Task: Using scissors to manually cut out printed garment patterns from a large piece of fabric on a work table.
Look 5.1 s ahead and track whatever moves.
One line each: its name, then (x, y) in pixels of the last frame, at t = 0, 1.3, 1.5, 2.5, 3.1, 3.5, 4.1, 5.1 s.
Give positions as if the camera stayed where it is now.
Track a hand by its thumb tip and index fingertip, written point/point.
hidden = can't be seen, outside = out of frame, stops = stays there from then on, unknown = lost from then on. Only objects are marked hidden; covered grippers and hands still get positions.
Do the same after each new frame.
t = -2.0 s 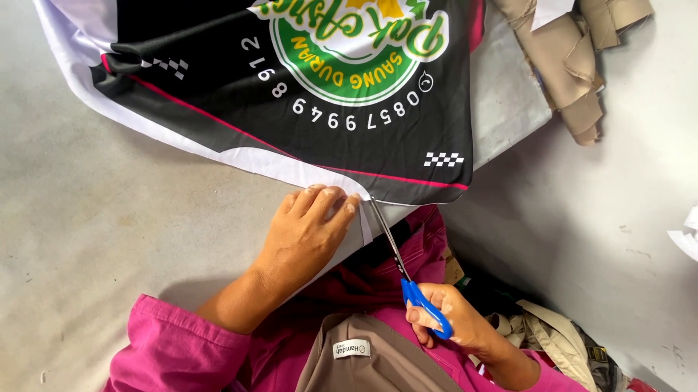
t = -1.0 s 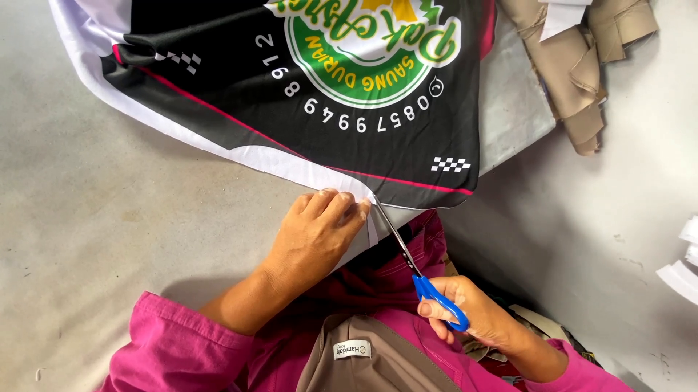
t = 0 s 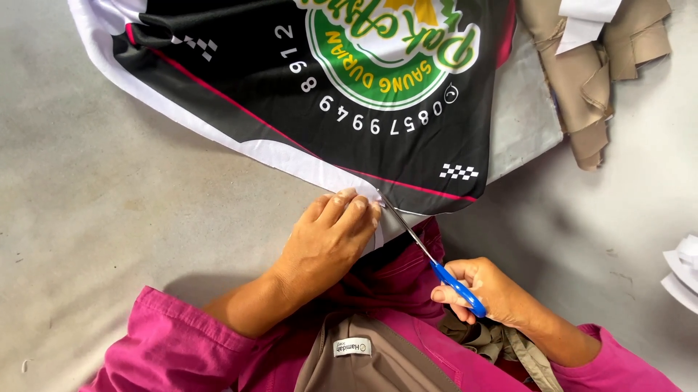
blue-handled scissors: (431, 260) (439, 233) (434, 228) (427, 211) (427, 208) (420, 205) (418, 202) (399, 191)
black printed jersey fabric: (344, 93) (333, 88) (332, 87) (327, 82) (325, 83) (323, 79) stops
left hand: (364, 215)/(374, 205) (362, 226)/(371, 208) stops
right hand: (431, 294)/(458, 297) (441, 270)/(463, 266) (438, 265)/(454, 258) (436, 252)/(455, 240) (439, 249)/(466, 240) (427, 247)/(448, 234) (425, 241)/(447, 231) (406, 232)/(429, 224)

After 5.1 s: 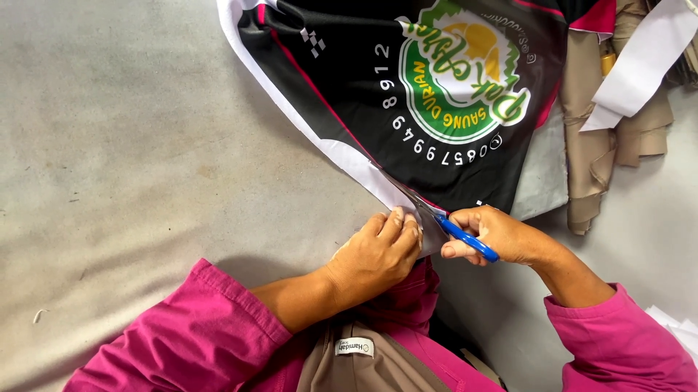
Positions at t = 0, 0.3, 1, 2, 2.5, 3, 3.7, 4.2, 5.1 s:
blue-handled scissors: (436, 216) (435, 215) (427, 208) (428, 189) (423, 175) (431, 172) (420, 163) (412, 163) (407, 151)
black printed jersey fabric: (412, 98) (412, 98) (412, 94) (411, 85) (411, 79) (411, 75) (411, 69) stops
right hand: (437, 254)/(458, 251) (435, 252)/(459, 252) (430, 244)/(456, 244) (434, 231)/(457, 223) (436, 211)/(467, 197) (456, 208)/(477, 192) (444, 201)/(458, 183) (435, 201)/(454, 180) (431, 187)/(455, 162)

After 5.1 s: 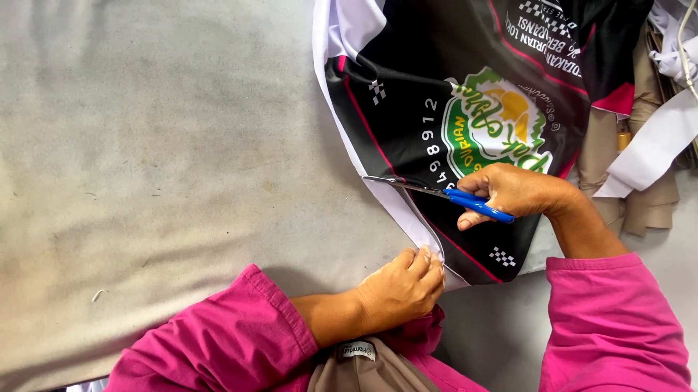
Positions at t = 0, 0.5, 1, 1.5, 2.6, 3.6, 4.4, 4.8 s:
blue-handled scissors: (440, 193) (441, 187) (491, 206) (524, 242) (583, 307) (538, 157) (556, 295) (558, 288)
black printed jersey fabric: (455, 122) (456, 122) (513, 143) (484, 100) (576, 143) (415, 127) (528, 156) (519, 102)
white fabric offcut strip: hidden hidden (400, 217) (420, 262) (420, 262) hidden (393, 253) (372, 313)
left hand: (434, 279)/(439, 268) (434, 280)/(440, 268) (444, 286)/(450, 280) (418, 160)/(419, 162) unknown
right hand: (458, 229)/(483, 210) (461, 220)/(487, 204) (490, 245)/(523, 228) (497, 263)/(509, 271) (554, 316)/(562, 331) (524, 188)/(551, 187) (515, 296)/(531, 302) (516, 269)/(520, 279)

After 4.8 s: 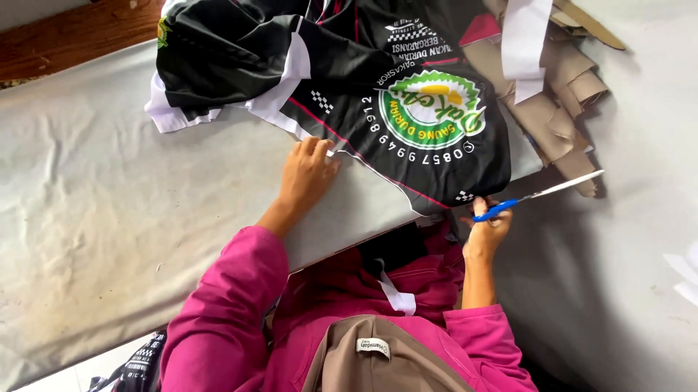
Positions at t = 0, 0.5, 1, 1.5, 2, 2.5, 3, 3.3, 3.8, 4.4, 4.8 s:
blue-handled scissors: (526, 198) (541, 192) (541, 182) (540, 171) (376, 227) (366, 218) (372, 224) (367, 221) (367, 218) stops
black printed jersey fabric: (365, 76) (335, 71) (322, 75) (317, 82) (318, 85) (312, 93) stops
left hand: (336, 163)/(331, 148) (311, 166)/(308, 164) (214, 109)/(211, 112) (239, 139)/(243, 136) (297, 184)/(297, 165) (291, 180)/(293, 163) stops
right hand: (479, 197)/(490, 205) (489, 204)/(501, 205) (489, 200)/(502, 200) (500, 193)/(510, 190) (383, 252)/(394, 254) (367, 236)/(381, 241) (373, 246)/(387, 243) (369, 244)/(384, 247) (367, 240)/(381, 237) (376, 240)/(390, 237) (373, 238)/(385, 238)

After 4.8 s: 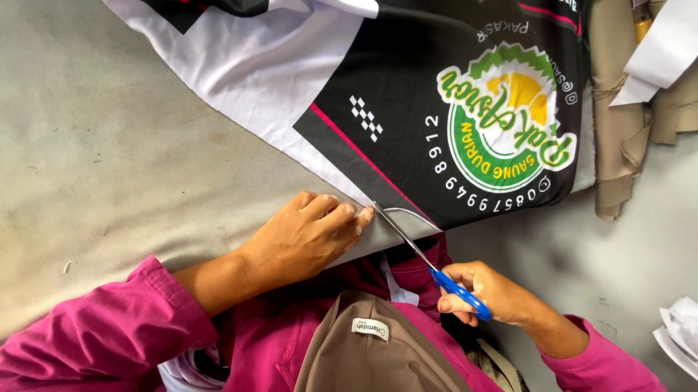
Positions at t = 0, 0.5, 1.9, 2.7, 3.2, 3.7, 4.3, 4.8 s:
blue-handled scissors: (433, 269) (434, 263) (421, 253) (417, 247) (410, 241) (405, 236) (401, 231) (399, 225)
black printed jersey fabric: (412, 98) (409, 96) (404, 96) (402, 96) (401, 94) (399, 93) (396, 91) (394, 90)
left hand: (359, 231)/(373, 210) (349, 228)/(370, 208) (340, 228)/(363, 211) (348, 236)/(353, 221) (346, 238)/(352, 222) (347, 234)/(349, 222) stops
right hand: (438, 306)/(449, 305) (433, 297)/(458, 298) (426, 290)/(442, 285) (415, 285)/(432, 283) (412, 281)/(429, 278) (407, 275)/(424, 273) (401, 270)/(419, 269) (401, 265)/(421, 265)

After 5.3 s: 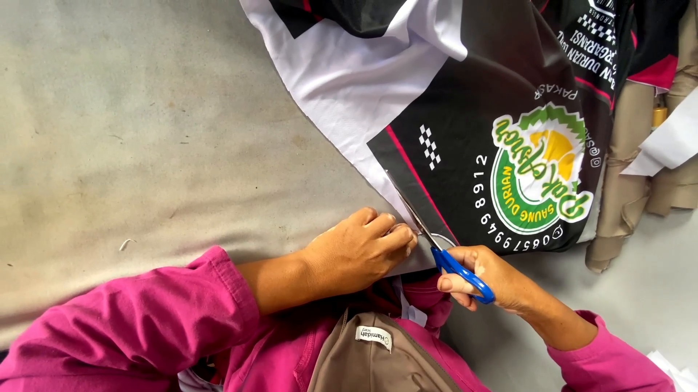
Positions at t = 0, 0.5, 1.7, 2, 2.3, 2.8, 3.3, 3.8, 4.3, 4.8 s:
blue-handled scissors: (435, 246) (431, 238) (422, 228) (421, 226) (420, 224) (419, 221) (421, 221) (489, 230) (517, 226) (643, 247)
black printed jersey fabric: (467, 126) (467, 127) (463, 124) (463, 123) (463, 122) (462, 120) (463, 121) (499, 133) (512, 139) (531, 181)
left hand: (400, 251)/(402, 244) (397, 251)/(399, 246) (396, 252)/(401, 244) (397, 250)/(400, 244) (397, 250)/(399, 245) (398, 249)/(396, 245) (397, 250)/(398, 244) (355, 116)/(359, 122) (389, 181)/(381, 186) (466, 252)/(471, 254)
right hand: (434, 284)/(450, 287) (431, 280)/(445, 283) (419, 264)/(435, 271) (418, 261)/(434, 268) (416, 256)/(433, 266) (416, 255)/(430, 263) (421, 256)/(436, 266) (476, 259)/(496, 254) (513, 244)/(522, 255) (608, 259)/(612, 269)

